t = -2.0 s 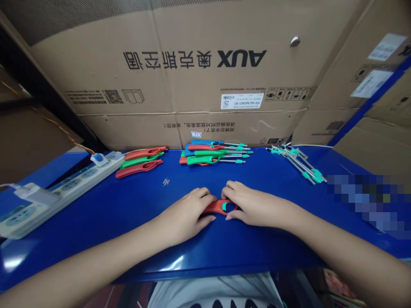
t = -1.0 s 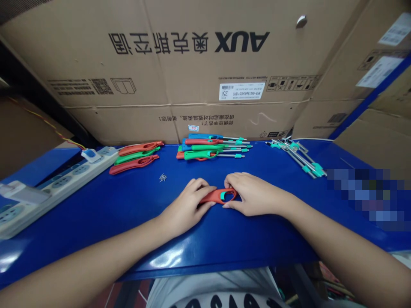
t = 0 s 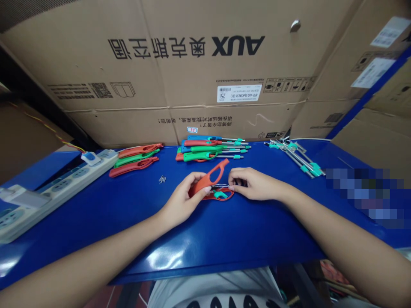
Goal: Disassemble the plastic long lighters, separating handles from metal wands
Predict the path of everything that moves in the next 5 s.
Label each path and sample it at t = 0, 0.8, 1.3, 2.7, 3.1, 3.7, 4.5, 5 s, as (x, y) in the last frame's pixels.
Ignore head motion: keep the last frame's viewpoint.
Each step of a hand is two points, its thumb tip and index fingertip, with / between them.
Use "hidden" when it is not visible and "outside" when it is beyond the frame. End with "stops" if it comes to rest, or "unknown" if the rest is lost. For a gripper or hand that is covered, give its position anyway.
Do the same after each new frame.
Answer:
orange-red lighter handle: (207, 181) (200, 184) (184, 164) (197, 186) (203, 187) (211, 195) (138, 155) (134, 153)
green lighter handle: (198, 157) (198, 157) (198, 157) (198, 157) (198, 157) (198, 157) (221, 193) (216, 187)
metal lighter wand with wires: (235, 186) (236, 176) (253, 149) (258, 159) (296, 147) hidden hidden hidden
left hand: (210, 186)/(208, 178) (208, 186)/(207, 185) (204, 173)/(201, 173) (201, 198)/(202, 176) (196, 197)/(207, 189) (211, 200)/(212, 187) (143, 160)/(137, 156) (133, 158)/(131, 156)
right hand: (230, 188)/(233, 189) (229, 175)/(230, 182) (248, 148)/(246, 159) (246, 161)/(252, 164) (288, 148)/(288, 146) (236, 162)/(231, 157) (244, 190)/(237, 176) (227, 192)/(225, 178)

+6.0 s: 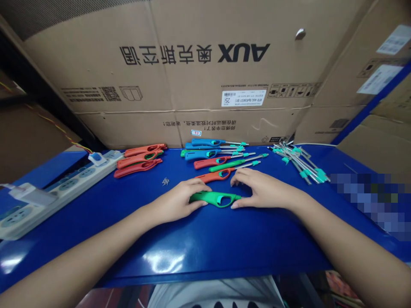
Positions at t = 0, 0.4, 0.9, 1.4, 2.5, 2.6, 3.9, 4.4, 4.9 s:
green lighter handle: (216, 198) (217, 200) (219, 198) (216, 190) (190, 177) (204, 193) (198, 175) (201, 186) (225, 205)
metal lighter wand with wires: hidden hidden hidden hidden (238, 186) (237, 187) (226, 186) (232, 181) (290, 150)
left hand: (208, 202)/(215, 195) (212, 205)/(216, 198) (214, 206)/(219, 196) (216, 198)/(214, 190) (201, 186)/(200, 185) (211, 199)/(206, 195) (222, 186)/(215, 190) (209, 192)/(211, 177) (219, 216)/(232, 198)
right hand: (231, 208)/(232, 188) (227, 210)/(228, 197) (228, 209)/(231, 197) (231, 187)/(230, 186) (229, 189)/(232, 195) (228, 191)/(230, 194) (209, 193)/(212, 184) (212, 187)/(218, 183) (286, 146)/(290, 148)

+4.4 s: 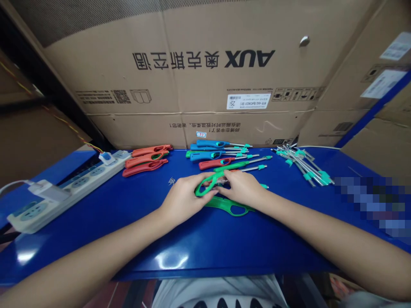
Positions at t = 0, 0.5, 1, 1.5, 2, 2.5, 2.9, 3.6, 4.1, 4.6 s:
green lighter handle: (208, 186) (232, 204) (234, 210) (229, 214) (156, 148) (162, 147) (152, 151) stops
orange-red lighter handle: (218, 177) (218, 177) (218, 177) (218, 177) (217, 189) (216, 211) (224, 206) (223, 201) (223, 197) (222, 191)
metal lighter wand with wires: (236, 182) (294, 152) (301, 156) hidden hidden hidden hidden hidden hidden hidden
left hand: (215, 191)/(217, 178) (224, 216)/(237, 198) (224, 215)/(231, 206) (220, 224)/(227, 212) (158, 153)/(156, 151) (176, 156)/(178, 147) (220, 212)/(225, 205) (224, 208)/(226, 200) (225, 204)/(224, 197) (226, 198)/(221, 192)
right hand: (217, 188)/(222, 183) (289, 149)/(293, 151) (297, 155)/(297, 150) (263, 156)/(264, 151) (231, 195)/(232, 186) (230, 225)/(233, 205) (230, 222)/(236, 203) (229, 216)/(237, 199) (231, 205)/(236, 194) (231, 189)/(233, 192)

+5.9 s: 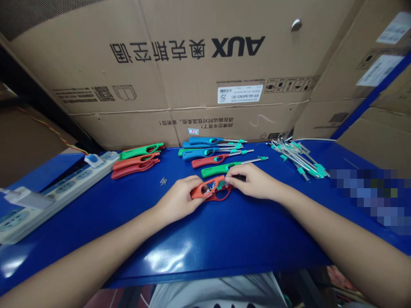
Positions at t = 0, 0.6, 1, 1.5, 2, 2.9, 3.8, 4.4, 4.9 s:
orange-red lighter handle: (205, 189) (203, 187) (177, 173) (197, 174) (202, 183) (206, 209) (114, 156) (127, 159) (127, 159)
green lighter handle: (218, 170) (218, 170) (218, 170) (218, 170) (218, 170) (222, 179) (226, 187) (223, 199) (216, 197)
metal lighter wand with wires: (234, 178) (237, 173) (246, 159) (229, 182) (291, 139) hidden hidden hidden hidden
left hand: (210, 193)/(205, 197) (212, 196)/(207, 196) (191, 179)/(177, 183) (217, 184)/(210, 184) (203, 193)/(212, 181) (202, 217)/(210, 205) (137, 156)/(128, 152) (216, 207)/(223, 196) (212, 202)/(214, 196)
right hand: (225, 179)/(230, 187) (225, 173)/(230, 181) (229, 160)/(234, 168) (214, 188)/(216, 194) (282, 137)/(279, 140) (229, 189)/(230, 176) (238, 197)/(240, 185) (228, 211)/(230, 197) (222, 208)/(227, 195)

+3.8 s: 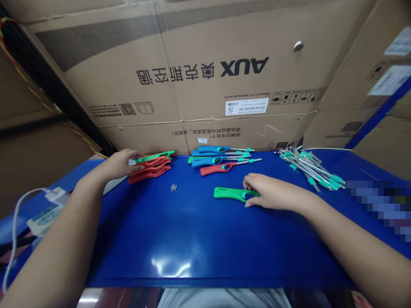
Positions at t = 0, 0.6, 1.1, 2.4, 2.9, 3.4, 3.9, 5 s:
orange-red lighter handle: (133, 163) (144, 166) stops
green lighter handle: (233, 194) (230, 206) (224, 204) (216, 194) (210, 190) (203, 182) (204, 179) (213, 194)
metal lighter wand with wires: hidden hidden hidden (243, 186) (243, 184) (246, 182) (237, 184) (281, 164)
left hand: (152, 163)/(144, 159) (223, 215)/(231, 204) (219, 210)/(222, 204) (215, 199)/(214, 195) (211, 194)/(212, 193) (206, 188)/(202, 192) (223, 186)/(218, 191) (215, 201)/(216, 190)
right hand: (246, 206)/(248, 193) (236, 220)/(238, 205) (230, 216)/(234, 203) (233, 185)/(236, 191) (234, 187)/(236, 191) (236, 183)/(245, 191) (223, 191)/(232, 188) (273, 169)/(274, 168)

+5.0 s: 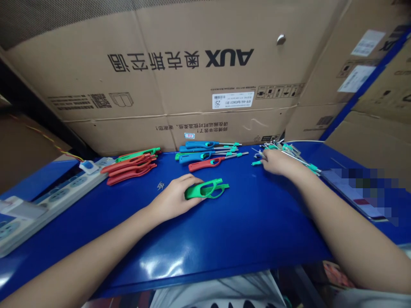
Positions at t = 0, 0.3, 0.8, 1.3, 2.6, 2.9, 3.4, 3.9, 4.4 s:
green lighter handle: (202, 190) (203, 187) (205, 190) (205, 193) (139, 155) (128, 157) stops
red long lighter: (205, 164) (205, 164) (205, 164) (205, 164) (213, 204) (211, 198) (215, 197) (211, 197) (208, 183)
metal lighter wand with wires: (266, 157) (268, 153) (272, 151) hidden hidden hidden hidden hidden hidden
left hand: (204, 196)/(205, 186) (201, 194)/(207, 182) (202, 198)/(206, 187) (204, 200)/(205, 191) (136, 154)/(139, 142) (203, 201)/(207, 189) (207, 204)/(216, 193) (210, 203)/(211, 195) (207, 190)/(207, 185)
right hand: (259, 162)/(260, 161) (259, 161)/(260, 151) (255, 160)/(262, 155) (241, 166)/(234, 162) (223, 212)/(222, 197) (226, 206)/(227, 197) (222, 209)/(229, 193) (216, 209)/(222, 193) (221, 181)/(219, 181)

